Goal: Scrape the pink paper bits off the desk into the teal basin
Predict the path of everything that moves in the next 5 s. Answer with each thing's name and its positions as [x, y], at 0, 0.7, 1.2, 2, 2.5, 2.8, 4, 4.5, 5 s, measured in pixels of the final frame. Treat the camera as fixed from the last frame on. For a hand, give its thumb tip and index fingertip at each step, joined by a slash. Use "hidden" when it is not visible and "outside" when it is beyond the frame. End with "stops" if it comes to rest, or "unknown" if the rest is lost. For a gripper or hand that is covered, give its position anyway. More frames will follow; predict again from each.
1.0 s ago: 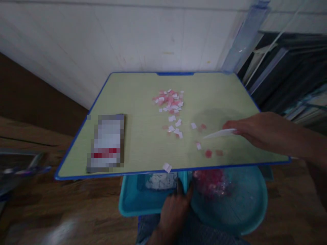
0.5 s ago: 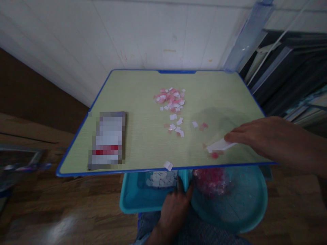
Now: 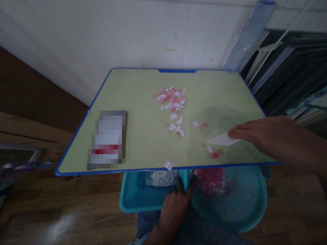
white plastic scraper: [225, 139] [233, 141] [229, 143] [211, 140] [218, 144] [218, 142] [181, 150] [187, 134] [204, 145]
right hand: [245, 135]/[227, 136] [253, 141]/[232, 141] [255, 142]/[234, 141] [228, 139]/[215, 142] [236, 144]/[220, 145] [236, 142]/[220, 143] [193, 149]/[178, 141] [200, 136]/[187, 128] [221, 142]/[208, 146]

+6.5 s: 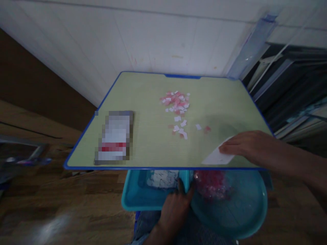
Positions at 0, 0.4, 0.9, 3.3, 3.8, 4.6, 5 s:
white plastic scraper: [219, 154] [217, 126] [212, 120] [209, 140] [206, 126] [199, 144] [233, 160]
right hand: [235, 147]/[222, 156] [233, 125]/[224, 129] [229, 120]/[218, 122] [211, 146]/[207, 150] [222, 123]/[211, 126] [215, 134]/[202, 145] [245, 160]/[236, 165]

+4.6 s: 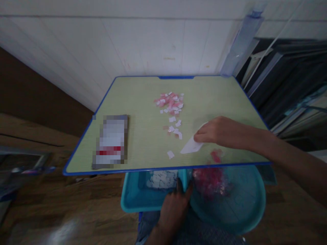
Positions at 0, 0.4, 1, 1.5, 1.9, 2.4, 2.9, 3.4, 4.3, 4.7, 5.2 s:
white plastic scraper: [193, 143] [227, 156] [227, 143] [227, 156] [228, 165] [196, 132] [208, 136] [207, 133] [190, 138] [176, 141] [181, 135]
pink paper bits: [216, 156] [221, 158] [227, 161] hidden hidden hidden hidden hidden hidden hidden hidden
white paper bits: hidden hidden hidden hidden hidden hidden hidden hidden [171, 154] [165, 163] hidden
right hand: [208, 132]/[196, 144] [238, 156]/[230, 162] [226, 132]/[211, 123] [238, 155]/[218, 145] [247, 167]/[225, 161] [208, 130]/[196, 130] [225, 134]/[209, 132] [223, 135]/[205, 133] [203, 138]/[193, 138] [189, 144]/[176, 140] unknown

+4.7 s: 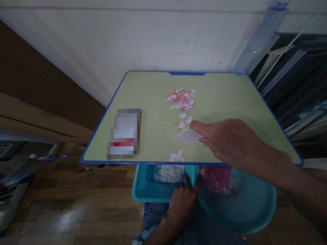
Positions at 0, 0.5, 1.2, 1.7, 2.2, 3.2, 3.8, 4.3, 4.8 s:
white plastic scraper: [190, 136] [194, 131] [198, 126] [224, 150] [238, 157] [199, 124] [201, 129] hidden hidden

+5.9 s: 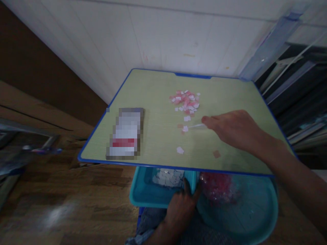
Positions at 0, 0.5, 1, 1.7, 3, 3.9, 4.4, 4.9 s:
white plastic scraper: [198, 125] [201, 136] [201, 135] hidden [214, 146] [243, 168] [249, 167] [212, 161]
pink paper bits: hidden hidden hidden [203, 146] [210, 158] hidden hidden hidden
right hand: [213, 127]/[206, 129] [215, 131]/[210, 134] [211, 129]/[205, 132] unknown

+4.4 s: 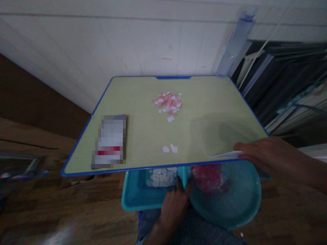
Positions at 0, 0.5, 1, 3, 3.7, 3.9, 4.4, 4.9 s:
white plastic scraper: [229, 154] [196, 155] [162, 155] [164, 152] [173, 127] [176, 119] [181, 104] hidden

